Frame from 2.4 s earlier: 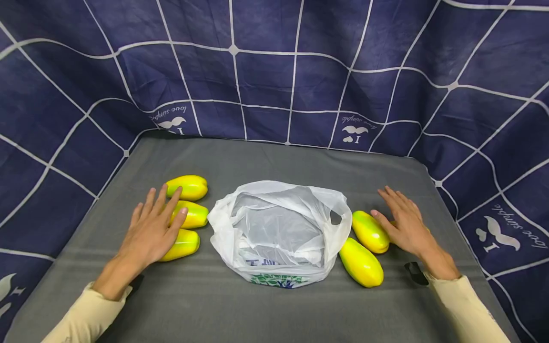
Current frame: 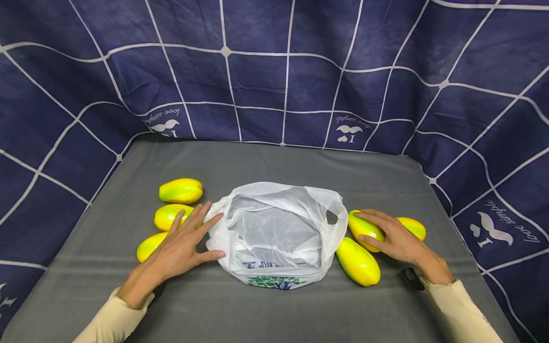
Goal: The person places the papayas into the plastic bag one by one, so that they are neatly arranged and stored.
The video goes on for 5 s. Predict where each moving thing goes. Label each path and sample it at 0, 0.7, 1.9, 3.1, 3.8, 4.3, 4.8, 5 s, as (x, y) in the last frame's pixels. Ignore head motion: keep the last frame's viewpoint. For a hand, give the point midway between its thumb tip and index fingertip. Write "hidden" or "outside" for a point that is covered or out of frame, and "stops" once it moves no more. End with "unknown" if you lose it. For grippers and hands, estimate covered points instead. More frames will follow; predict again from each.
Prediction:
yellow-green papaya: (365, 231) (367, 222) (357, 200) (303, 216) (269, 231) (259, 243) (258, 253) (258, 257)
right hand: (357, 228) (359, 218) (350, 198) (290, 224) (255, 240) (246, 251) (248, 255) (247, 258)

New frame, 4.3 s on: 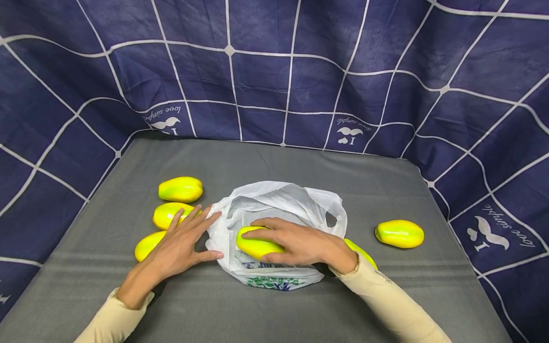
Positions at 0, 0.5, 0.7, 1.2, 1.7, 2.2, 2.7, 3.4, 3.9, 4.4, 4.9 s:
yellow-green papaya: (261, 243) (259, 254) stops
right hand: (247, 251) (249, 255) (248, 258) (249, 259) (247, 259) (248, 259) (250, 255) (278, 235) (312, 225) (349, 215) (379, 214)

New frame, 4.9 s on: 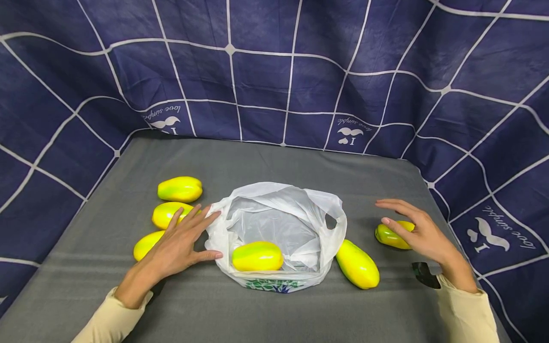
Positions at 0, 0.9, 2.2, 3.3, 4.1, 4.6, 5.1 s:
yellow-green papaya: (398, 234) (400, 234) (398, 232) (396, 225) (386, 220) (379, 216) (354, 220)
right hand: (379, 215) (397, 228) (388, 233) (388, 226) (379, 221) (373, 219) (347, 223)

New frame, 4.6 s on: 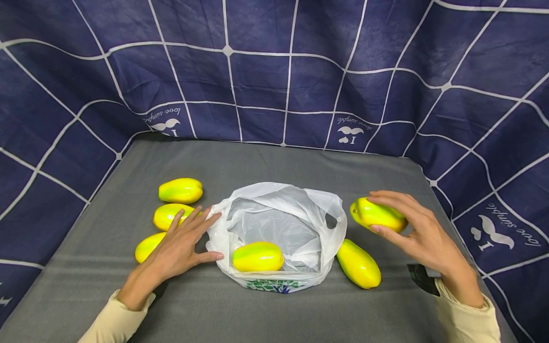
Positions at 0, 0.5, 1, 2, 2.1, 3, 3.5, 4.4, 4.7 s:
yellow-green papaya: (378, 214) (352, 219) (320, 225) (305, 245) (306, 245) (305, 259) stops
right hand: (373, 218) (346, 222) (315, 226) (294, 248) (294, 249) (293, 259) (296, 256) (360, 233) (372, 234)

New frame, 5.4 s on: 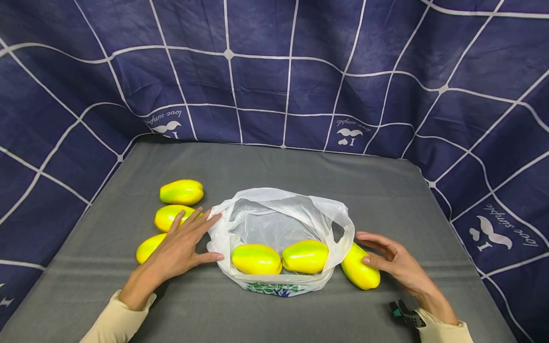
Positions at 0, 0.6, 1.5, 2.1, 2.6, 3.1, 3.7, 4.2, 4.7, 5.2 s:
yellow-green papaya: (360, 267) (360, 268) (367, 263) (380, 251) (386, 235) (370, 219) (333, 210) (312, 218) (308, 224) (305, 230)
right hand: (361, 250) (358, 258) (365, 254) (380, 243) (388, 228) (370, 211) (330, 209) (309, 220) (301, 226) (298, 231)

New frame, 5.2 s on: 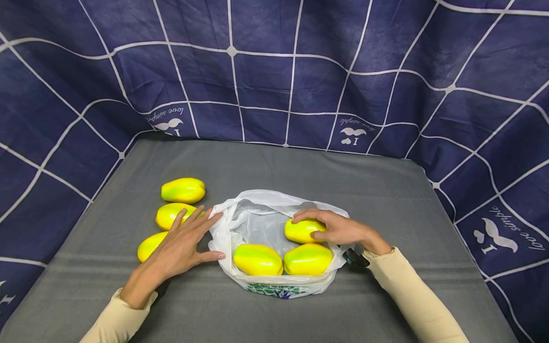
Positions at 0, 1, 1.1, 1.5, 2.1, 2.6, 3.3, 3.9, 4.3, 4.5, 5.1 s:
right hand: (300, 231) (337, 214) (345, 218) (348, 227) (339, 231) stops

